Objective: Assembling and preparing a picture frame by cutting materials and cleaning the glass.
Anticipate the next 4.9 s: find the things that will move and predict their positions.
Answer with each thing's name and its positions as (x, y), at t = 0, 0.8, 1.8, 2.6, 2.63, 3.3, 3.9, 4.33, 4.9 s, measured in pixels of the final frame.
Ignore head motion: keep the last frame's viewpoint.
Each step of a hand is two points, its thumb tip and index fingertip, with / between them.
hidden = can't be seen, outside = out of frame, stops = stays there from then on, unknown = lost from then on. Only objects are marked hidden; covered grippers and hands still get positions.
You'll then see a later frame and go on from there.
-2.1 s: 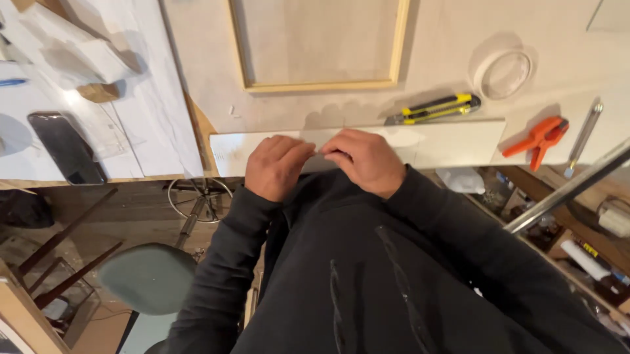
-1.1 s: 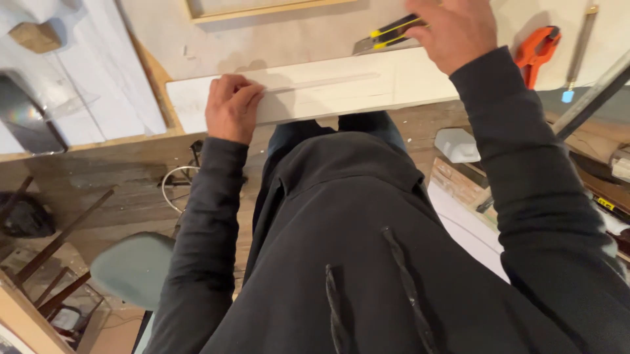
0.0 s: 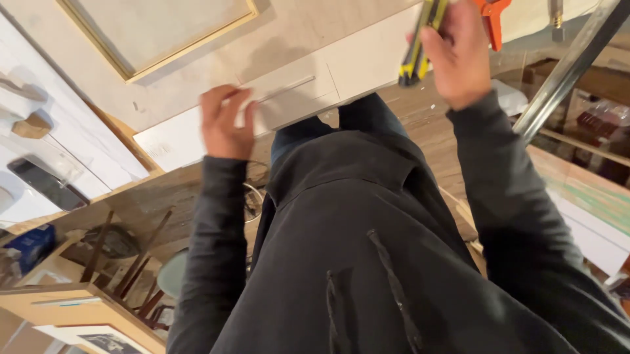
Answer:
yellow and black utility knife: (423, 39) (421, 81) (443, 73) (460, 65) (460, 65) (467, 67) (438, 82) (324, 118) (270, 139)
thin white spacer strip: (276, 91) (381, 12) (370, 15) (360, 5) (359, 4) (347, 14) (296, 96) (296, 96) (302, 95)
left hand: (251, 104)/(248, 94) (390, 49)/(413, 20) (409, 37)/(437, 18) (409, 40)/(427, 15) (409, 40)/(427, 15) (406, 45)/(416, 16) (337, 94)/(330, 81) (270, 163)/(257, 154) (272, 146)/(258, 129)
right hand: (419, 37)/(426, 18) (417, 85)/(415, 85) (429, 76)/(428, 77) (436, 75)/(433, 75) (436, 75)/(433, 75) (437, 79)/(433, 77) (418, 91)/(416, 82) (351, 101)/(349, 90) (317, 111)/(315, 100)

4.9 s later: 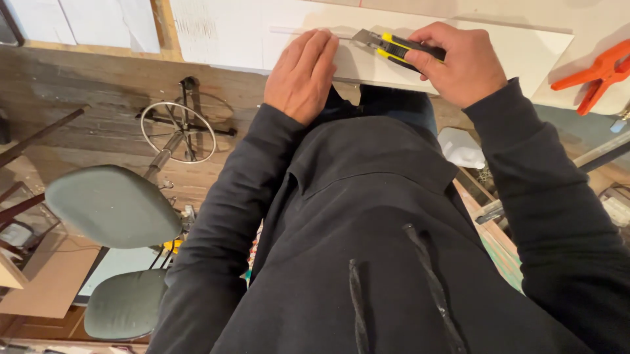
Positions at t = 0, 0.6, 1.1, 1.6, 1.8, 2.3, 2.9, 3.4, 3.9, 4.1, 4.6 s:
yellow and black utility knife: (402, 49) (401, 51) (416, 47) (404, 50) (442, 39) (572, 4) stops
thin white spacer strip: (343, 37) (343, 38) (346, 37) (347, 35) (349, 37) (347, 42) (359, 39) outside outside outside outside
left hand: (329, 68)/(332, 36) (322, 69)/(338, 37) (321, 66)/(338, 30) (322, 66)/(340, 29) (322, 66)/(341, 31) (320, 68)/(342, 34) (300, 41)/(311, 23) outside outside outside outside
right hand: (409, 56)/(411, 43) (409, 55)/(410, 41) (426, 53)/(431, 39) (413, 56)/(421, 42) (458, 49)/(465, 36) (422, 52)/(425, 46) (427, 46)/(433, 47) outside outside outside outside

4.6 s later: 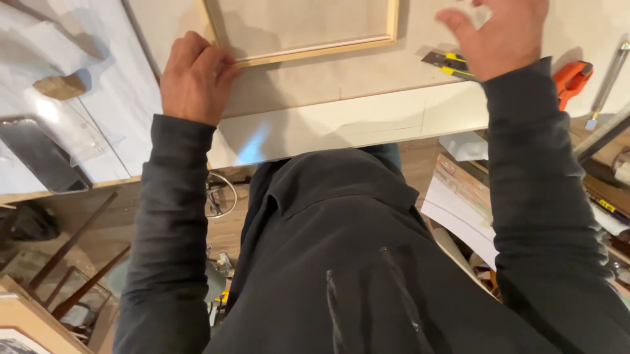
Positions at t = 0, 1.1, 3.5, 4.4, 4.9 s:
wooden picture frame with glass: (303, 24) (303, 24) outside (345, 11) (345, 11)
left hand: (232, 71)/(225, 67) (324, 50)/(323, 47) (257, 14)/outside (285, 106)/(278, 98) (290, 98)/(282, 126)
right hand: (443, 29)/(456, 16) (348, 48)/(345, 48) outside (439, 29)/(451, 32) unknown

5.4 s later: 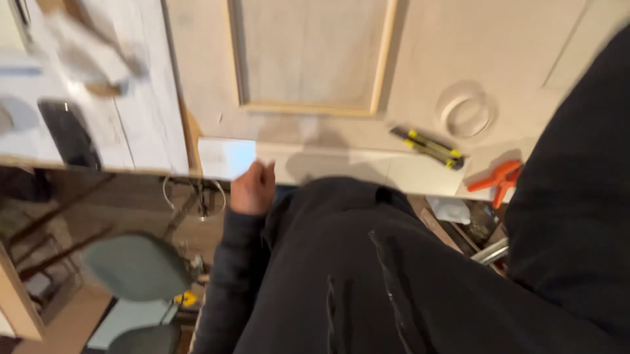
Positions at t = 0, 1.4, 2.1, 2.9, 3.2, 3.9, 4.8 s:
thin white spacer strip: hidden (303, 185) (302, 173) (310, 165) (315, 173) (319, 171) (324, 167)
left hand: (275, 165)/(261, 180) (285, 184)/(287, 182) (250, 165)/(254, 161) (250, 161)/(252, 166) (256, 170)/(257, 168) (266, 175)/(265, 170) (243, 174)/(244, 177)
right hand: (598, 14)/(595, 13) (341, 198)/(339, 194) (353, 186)/(356, 176) (377, 168)/(364, 169) (379, 172)/(373, 169) (371, 171)/(381, 174) (380, 180)/(381, 186)

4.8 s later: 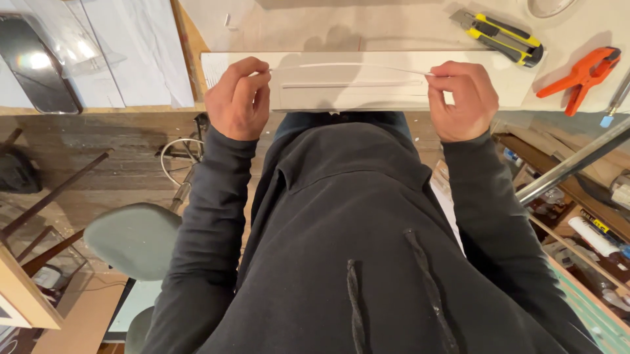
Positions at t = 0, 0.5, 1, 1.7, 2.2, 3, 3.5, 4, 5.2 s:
yellow and black utility knife: (500, 37) (500, 37) (500, 37) (500, 37) hidden hidden hidden (491, 140) (496, 132)
roll of white tape: (550, 6) (550, 6) (550, 6) (550, 6) (479, 51) (384, 109) outside hidden hidden
thin white spacer strip: (348, 65) (353, 71) (355, 71) (364, 70) (559, 129) stops
left hand: (262, 78)/(264, 77) (267, 75)/(269, 74) (279, 73)/(284, 67) (284, 74)/(285, 69) (318, 58)/(318, 43) (345, 90)/(342, 79) outside (485, 23)/(501, 8) (494, 93)/(534, 93)
right hand: (431, 79)/(435, 83) (440, 76)/(442, 73) (425, 71)/(430, 67) (443, 60)/(453, 62) unknown

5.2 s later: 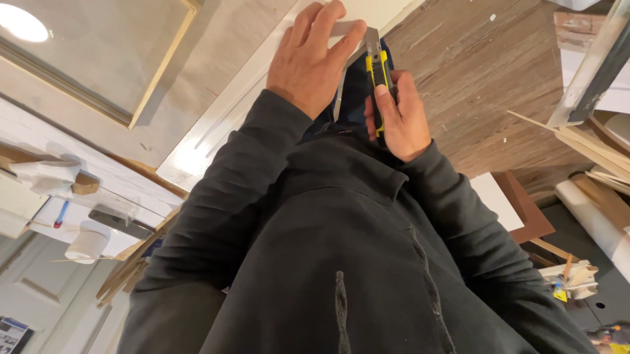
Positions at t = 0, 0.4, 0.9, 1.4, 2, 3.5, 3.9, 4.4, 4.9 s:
yellow and black utility knife: (380, 81) (379, 79) (374, 79) (423, 23) (385, 76) (374, 74) (370, 74) (361, 75) (372, 70)
left hand: (330, 53)/(358, 24) (336, 55)/(361, 25) (315, 64)/(343, 35) (317, 28)/outside (342, 50)/(349, 23) (332, 51)/(342, 21) (333, 50)/(344, 23) (324, 53)/(337, 22) (318, 54)/(320, 31)
right hand: (380, 87)/(379, 84) (378, 88)/(377, 85) (373, 97)/(387, 77) (412, 33)/(420, 23) (386, 84)/(385, 82) (375, 84)/(376, 84) (370, 84)/(372, 83) (362, 86)/(365, 82) (375, 84)/(374, 83)

